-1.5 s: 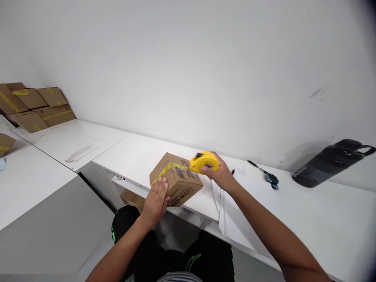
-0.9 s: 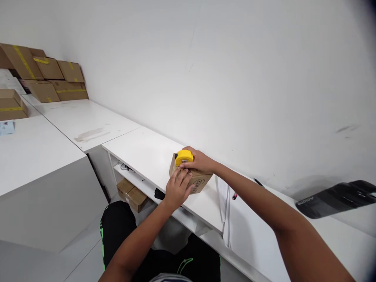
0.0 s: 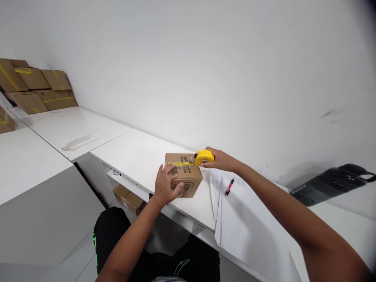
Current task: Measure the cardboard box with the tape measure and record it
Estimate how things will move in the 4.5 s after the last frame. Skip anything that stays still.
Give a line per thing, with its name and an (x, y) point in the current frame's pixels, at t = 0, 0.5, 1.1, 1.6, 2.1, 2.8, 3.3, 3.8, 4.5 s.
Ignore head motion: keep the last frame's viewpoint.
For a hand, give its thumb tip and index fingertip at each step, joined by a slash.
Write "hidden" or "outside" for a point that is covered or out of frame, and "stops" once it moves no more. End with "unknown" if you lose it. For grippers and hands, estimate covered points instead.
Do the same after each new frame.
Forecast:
yellow tape measure: (204, 157) (177, 151) (172, 160) (175, 160) (198, 161) (212, 162) stops
right hand: (200, 165)/(202, 158) (175, 161)/(177, 154) (168, 168)/(169, 161) (173, 169)/(175, 162) (195, 170)/(196, 163) (210, 170)/(213, 164) (208, 169)/(208, 165) (209, 168)/(209, 163) (208, 167)/(209, 158)

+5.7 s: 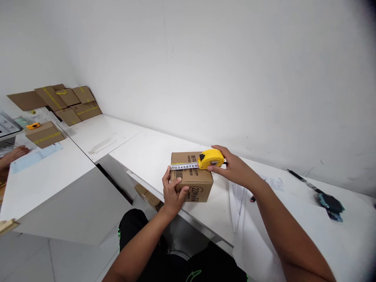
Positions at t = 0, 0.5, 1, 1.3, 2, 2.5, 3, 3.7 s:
small cardboard box with yellow tape: (192, 176) (190, 179) (189, 179) (190, 174) (191, 172) (195, 168) stops
yellow tape measure: (211, 159) (198, 162) (179, 162) (181, 158) stops
red and black pen: (253, 198) (253, 198) (253, 198) (253, 198) (256, 165) (283, 175) (281, 174) (280, 174)
left hand: (186, 188)/(179, 180) (185, 186)/(180, 179) (185, 185)/(179, 179) (187, 184)/(181, 177) (186, 180)/(179, 174) (189, 178)/(180, 171) stops
right hand: (209, 167)/(211, 148) (205, 167)/(203, 162) (184, 169)/(178, 160) (226, 154)/(225, 150) (258, 166)/(257, 167) (260, 166)/(265, 175) (257, 169)/(259, 177) (256, 170)/(261, 178)

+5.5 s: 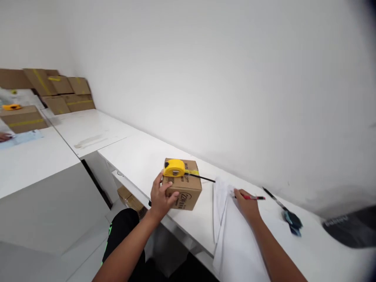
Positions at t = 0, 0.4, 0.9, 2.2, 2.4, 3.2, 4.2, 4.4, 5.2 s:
small cardboard box with yellow tape: (183, 185) (176, 187) (174, 188) (174, 184) (175, 184) (174, 183) (167, 189) (172, 184) (166, 184)
yellow tape measure: (175, 168) (175, 168) (171, 169) (204, 171) (209, 173) (207, 173) (183, 173) (190, 161) (158, 165)
red and black pen: (249, 197) (231, 204) stops
left hand: (176, 192)/(171, 184) (175, 194)/(169, 187) (175, 194)/(170, 186) (175, 195)/(171, 188) (176, 194)/(170, 187) (167, 191)/(164, 175) (158, 183)/(159, 159) (168, 181)/(163, 164) (159, 172)/(153, 158)
right hand: (235, 189)/(238, 199) (235, 190)/(231, 182) (165, 176)/(161, 163) (197, 176)/(193, 167) (204, 178)/(199, 170) (204, 178)/(197, 167) (177, 178)/(179, 155) (186, 168)/(185, 147) (158, 170)/(146, 154)

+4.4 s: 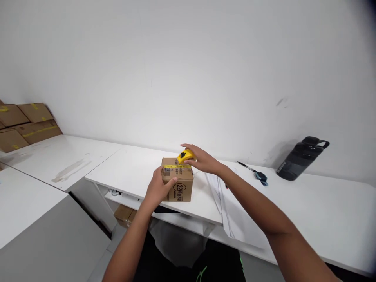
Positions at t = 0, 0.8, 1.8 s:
yellow tape measure: (186, 156) (160, 168) (178, 159)
left hand: (174, 177)/(164, 166) (163, 173)/(154, 164) (169, 178)/(163, 169)
right hand: (185, 161)/(180, 146) (163, 171)/(149, 161) (180, 163)/(169, 154)

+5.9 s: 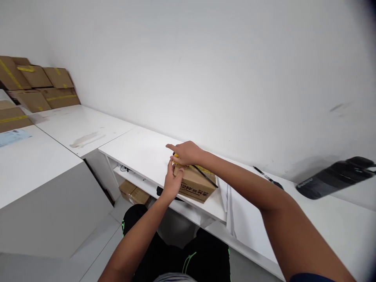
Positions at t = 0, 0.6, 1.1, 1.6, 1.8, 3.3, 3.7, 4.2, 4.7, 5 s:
small cardboard box with yellow tape: (196, 182) (195, 177) (192, 181) (192, 163) (187, 154) stops
yellow tape measure: (177, 159) (222, 178) (184, 157) (225, 161) (323, 235) (240, 186) stops
red and black pen: hidden hidden hidden hidden (243, 174) (252, 169) stops
left hand: (181, 169)/(175, 158) (179, 165)/(178, 158) (178, 165)/(178, 157) (183, 159)/(180, 151) (185, 151)/(176, 143) (246, 193)/(242, 184) stops
right hand: (170, 158)/(167, 149) (218, 175)/(216, 164) (179, 157)/(177, 142) (219, 159)/(229, 142) (360, 230)/(348, 212) (245, 162)/(237, 167) (238, 164)/(236, 171) (238, 165)/(237, 171) stops

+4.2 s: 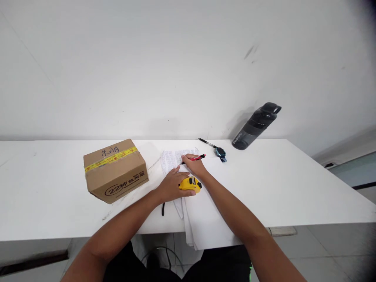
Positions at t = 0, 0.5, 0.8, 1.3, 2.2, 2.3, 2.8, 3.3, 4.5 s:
small cardboard box with yellow tape: (115, 171) (115, 171) (115, 171) (115, 171) (115, 171) (115, 171) (115, 171) (131, 189) (129, 181)
yellow tape measure: (190, 185) (191, 185) (191, 185) (191, 185) (191, 188) (190, 191) (99, 207) (74, 185) (137, 176)
red and black pen: (194, 159) (195, 159) (196, 158) (196, 158) (190, 163) (188, 166) hidden hidden (172, 205)
left hand: (197, 194)/(192, 179) (196, 194)/(192, 180) (197, 194)/(192, 180) (197, 195)/(192, 180) (197, 201)/(191, 184) (197, 203)/(189, 186) (69, 265)/(81, 185) (93, 198)/(99, 184) (91, 193)/(97, 182)
right hand: (183, 156)/(184, 163) (183, 156)/(185, 164) (185, 155)/(187, 162) (185, 155)/(187, 163) (189, 158)/(186, 154) (188, 160)/(184, 156) (111, 212)/(113, 184) (58, 190)/(64, 176) (128, 175)/(132, 165)

